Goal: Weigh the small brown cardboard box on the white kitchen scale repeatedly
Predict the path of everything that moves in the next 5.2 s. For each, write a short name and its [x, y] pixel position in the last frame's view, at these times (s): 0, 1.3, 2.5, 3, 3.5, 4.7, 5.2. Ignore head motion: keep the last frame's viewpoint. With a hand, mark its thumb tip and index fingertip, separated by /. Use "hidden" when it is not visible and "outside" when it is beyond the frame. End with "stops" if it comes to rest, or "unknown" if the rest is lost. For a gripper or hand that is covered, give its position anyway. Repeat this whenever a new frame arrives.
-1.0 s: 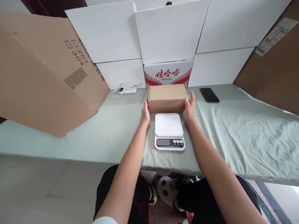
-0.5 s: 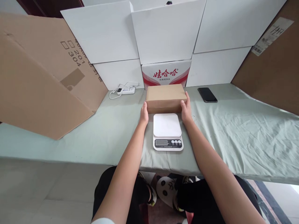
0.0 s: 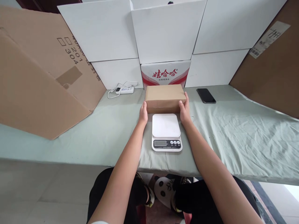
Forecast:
small brown cardboard box: [165, 99] [169, 114] [165, 99] [164, 99] [164, 99] [165, 95] [169, 89]
white kitchen scale: [166, 133] [166, 133] [166, 133] [166, 131] [166, 128] [167, 122] [166, 125]
left hand: [144, 99]/[150, 98] [140, 126]/[146, 115] [142, 102]/[146, 99] [165, 153]/[151, 122] [164, 147]/[154, 119] [163, 138]/[152, 112] [154, 92]/[152, 87]
right hand: [179, 101]/[184, 91] [192, 126]/[197, 107] [179, 102]/[185, 93] [172, 149]/[182, 120] [169, 147]/[177, 119] [175, 103]/[185, 93] [182, 93]/[192, 81]

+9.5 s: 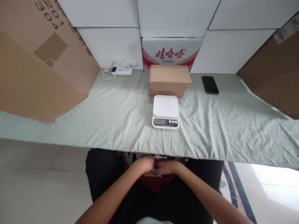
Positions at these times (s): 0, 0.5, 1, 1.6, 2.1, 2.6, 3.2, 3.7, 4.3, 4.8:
small brown cardboard box: [170, 80] [170, 80] [171, 79] [175, 93] [172, 95] [173, 95] [169, 74] [170, 80] [169, 81] [169, 96]

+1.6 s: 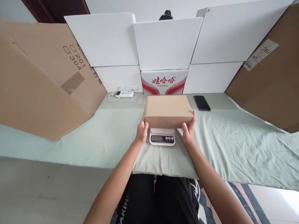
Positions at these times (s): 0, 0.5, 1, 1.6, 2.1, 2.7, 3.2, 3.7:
small brown cardboard box: [168, 111] [166, 113] [166, 113] [163, 96] [164, 101] [164, 102] [163, 115] [165, 115]
left hand: [147, 121]/[151, 114] [145, 123]/[149, 115] [142, 121]/[147, 113] [137, 97]/[148, 96] [137, 100]/[144, 98] [142, 101]/[151, 101] [136, 123]/[146, 115] [138, 124]/[145, 113]

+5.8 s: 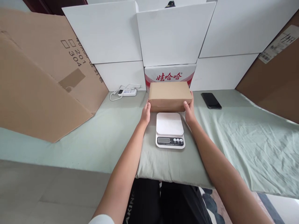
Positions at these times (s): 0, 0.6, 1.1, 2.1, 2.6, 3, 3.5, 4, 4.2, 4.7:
small brown cardboard box: [170, 96] [172, 110] [173, 113] [171, 93] [170, 99] [170, 100] [176, 100] [173, 113] stops
right hand: [184, 101]/[189, 90] [191, 127]/[199, 107] [192, 126]/[199, 108] [191, 100]/[193, 87] [185, 101]/[188, 93] [185, 104]/[188, 94] [198, 113]/[203, 95] [197, 125]/[199, 109] stops

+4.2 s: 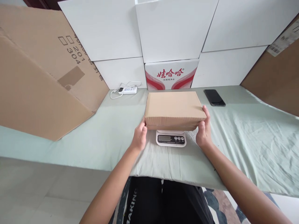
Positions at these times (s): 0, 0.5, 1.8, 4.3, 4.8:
small brown cardboard box: [174, 111] [175, 110] [170, 96] [171, 97] [174, 92]
left hand: [145, 124]/[152, 115] [145, 125]/[150, 113] [147, 101]/[150, 98] [148, 98]/[149, 97] [156, 102]/[154, 94]
right hand: [200, 123]/[202, 106] [201, 122]/[203, 105] [189, 102]/[191, 91] unknown

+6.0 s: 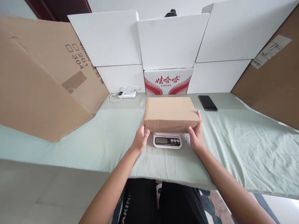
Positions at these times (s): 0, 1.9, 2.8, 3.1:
small brown cardboard box: [171, 114] [168, 99] [171, 115] [172, 115]
right hand: [187, 127]/[197, 111] [182, 106]/[189, 95] [189, 129]/[196, 113] [189, 129]/[195, 112]

